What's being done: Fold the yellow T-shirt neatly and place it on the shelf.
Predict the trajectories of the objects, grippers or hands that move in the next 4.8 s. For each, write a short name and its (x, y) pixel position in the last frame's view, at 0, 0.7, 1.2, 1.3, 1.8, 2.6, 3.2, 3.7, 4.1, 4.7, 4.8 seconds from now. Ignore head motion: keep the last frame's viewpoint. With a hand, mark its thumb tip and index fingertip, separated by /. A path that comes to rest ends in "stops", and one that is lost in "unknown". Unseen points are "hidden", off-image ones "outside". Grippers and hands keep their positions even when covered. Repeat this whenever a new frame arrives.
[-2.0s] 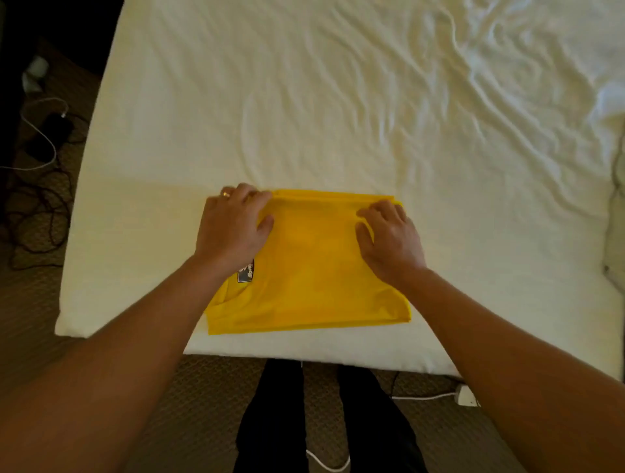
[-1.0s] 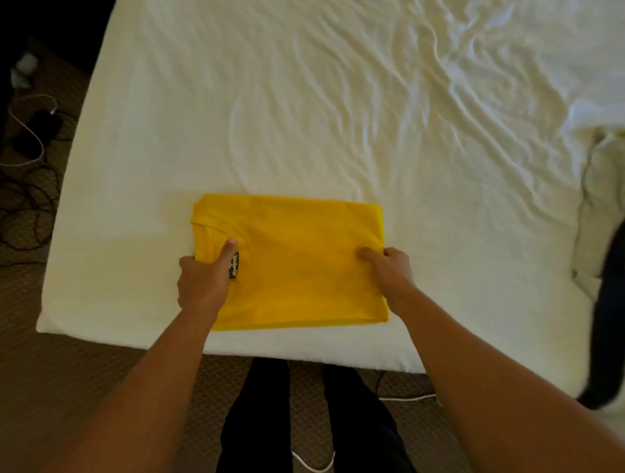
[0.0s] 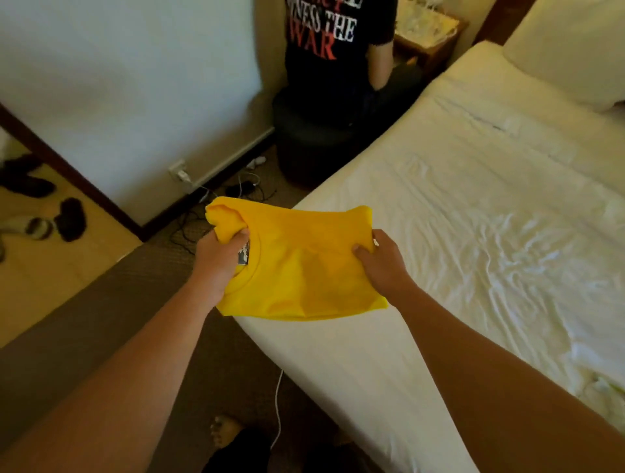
yellow T-shirt: (301, 262) outside outside outside outside outside outside outside outside outside outside
left hand: (247, 227)/(242, 224) outside outside outside outside outside outside outside outside outside outside
right hand: (356, 243)/(365, 232) outside outside outside outside outside outside outside outside outside outside

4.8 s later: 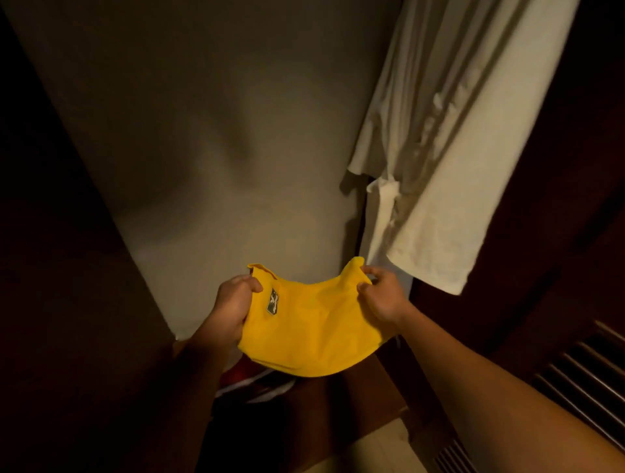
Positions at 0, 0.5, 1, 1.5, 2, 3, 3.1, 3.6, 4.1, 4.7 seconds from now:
yellow T-shirt: (312, 325) (283, 338) (258, 335) (255, 338) stops
left hand: (258, 287)/(262, 280) (245, 333)/(245, 327) (220, 338)/(219, 326) (218, 348)/(218, 348) (215, 355)/(205, 344) (249, 358)/(233, 344) (248, 357)/(232, 347) (250, 354)/(238, 347) (252, 363)/(236, 360) outside
right hand: (363, 284)/(363, 268) (316, 313)/(314, 302) (292, 309)/(291, 299) (290, 326)/(292, 324) (292, 330)/(291, 325) (280, 354)/(282, 325) (282, 354)/(283, 325) (280, 339)/(281, 327) (285, 329)/(288, 322) outside

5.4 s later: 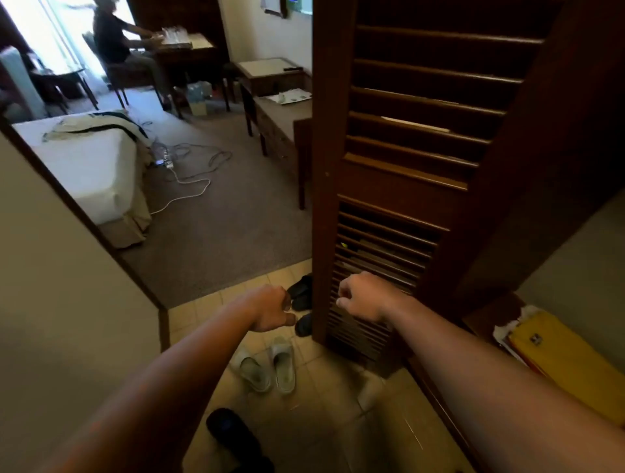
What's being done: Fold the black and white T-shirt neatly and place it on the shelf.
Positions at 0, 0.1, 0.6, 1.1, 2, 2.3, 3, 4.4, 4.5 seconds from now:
left hand: (297, 318)/(287, 307) (284, 308)/(275, 299) (231, 239)/(228, 235) (202, 185)/(195, 189) (159, 134)/(157, 137) (162, 112)/(160, 116) (132, 93)/(129, 96) (64, 88)/(62, 92) (59, 89)/(57, 93)
right hand: (338, 299)/(338, 301) (318, 288)/(319, 289) (262, 221)/(266, 224) (223, 178)/(226, 181) (183, 124)/(184, 127) (179, 108)/(182, 111) (152, 91)/(154, 93) (82, 86)/(86, 86) (78, 87)/(81, 88)

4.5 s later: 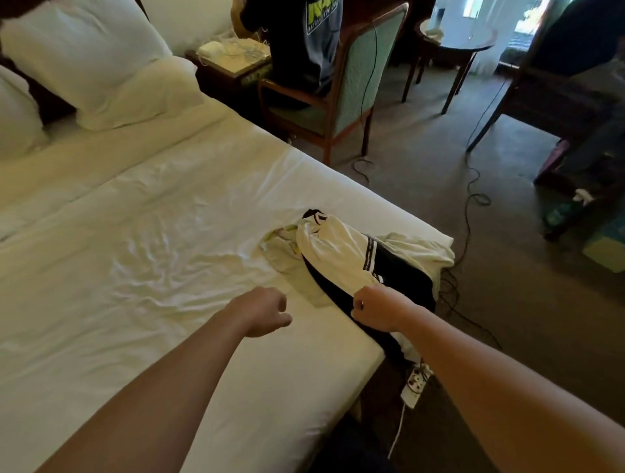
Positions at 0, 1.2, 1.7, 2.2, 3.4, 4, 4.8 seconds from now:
black and white long-sleeved T-shirt: (363, 263) (355, 264) (333, 255) (155, 323) (73, 333) (39, 318) (117, 329)
left hand: (290, 318)/(281, 312) (288, 250)/(283, 251) (271, 261)/(257, 248) (56, 255)/(74, 260) outside outside outside
right hand: (356, 311)/(362, 318) (352, 231)/(350, 232) (291, 217)/(294, 210) (112, 280)/(135, 255) (67, 249)/(90, 240) (104, 306)/(102, 298) (73, 249)/(69, 257)

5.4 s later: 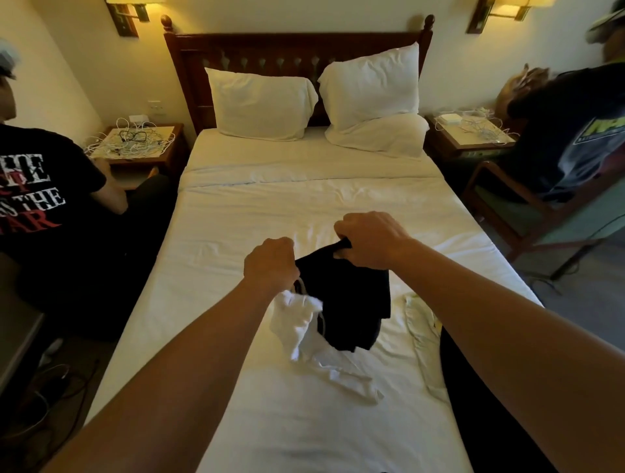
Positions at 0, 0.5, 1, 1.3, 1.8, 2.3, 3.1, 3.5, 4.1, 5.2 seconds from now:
black and white long-sleeved T-shirt: (332, 302) (342, 290) (339, 317) (321, 305) (298, 228) (284, 156) (313, 346) (316, 354) (319, 351) (331, 346)
left hand: (286, 265)/(282, 262) (285, 228)/(289, 231) (303, 280)/(268, 280) (256, 266)/(246, 271) (241, 169)/(244, 172) (226, 137)/(228, 130) (278, 431)/(288, 403) (304, 458)/(317, 435) (342, 452)/(332, 445) (336, 284)/(332, 283)
right hand: (334, 248)/(348, 237) (391, 249)/(387, 248) (434, 278)/(435, 282) (398, 283)/(411, 279) (369, 197)/(375, 201) (360, 162)/(358, 164) (402, 431)/(395, 399) (424, 445)/(414, 427) (430, 424)/(434, 420) (380, 284)/(384, 285)

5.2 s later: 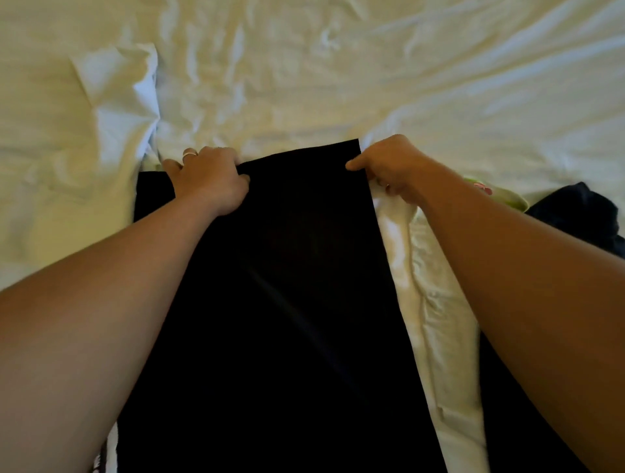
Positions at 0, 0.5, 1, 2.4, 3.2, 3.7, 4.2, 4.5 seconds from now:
black and white long-sleeved T-shirt: (229, 332) (223, 337) (194, 365) (94, 468) outside outside outside outside
left hand: (243, 172)/(236, 168) (271, 224)/(243, 185) outside/(303, 455) outside outside outside outside outside
right hand: (355, 165)/(364, 167) (373, 178)/(382, 193) (433, 439)/(426, 438) outside outside outside outside outside

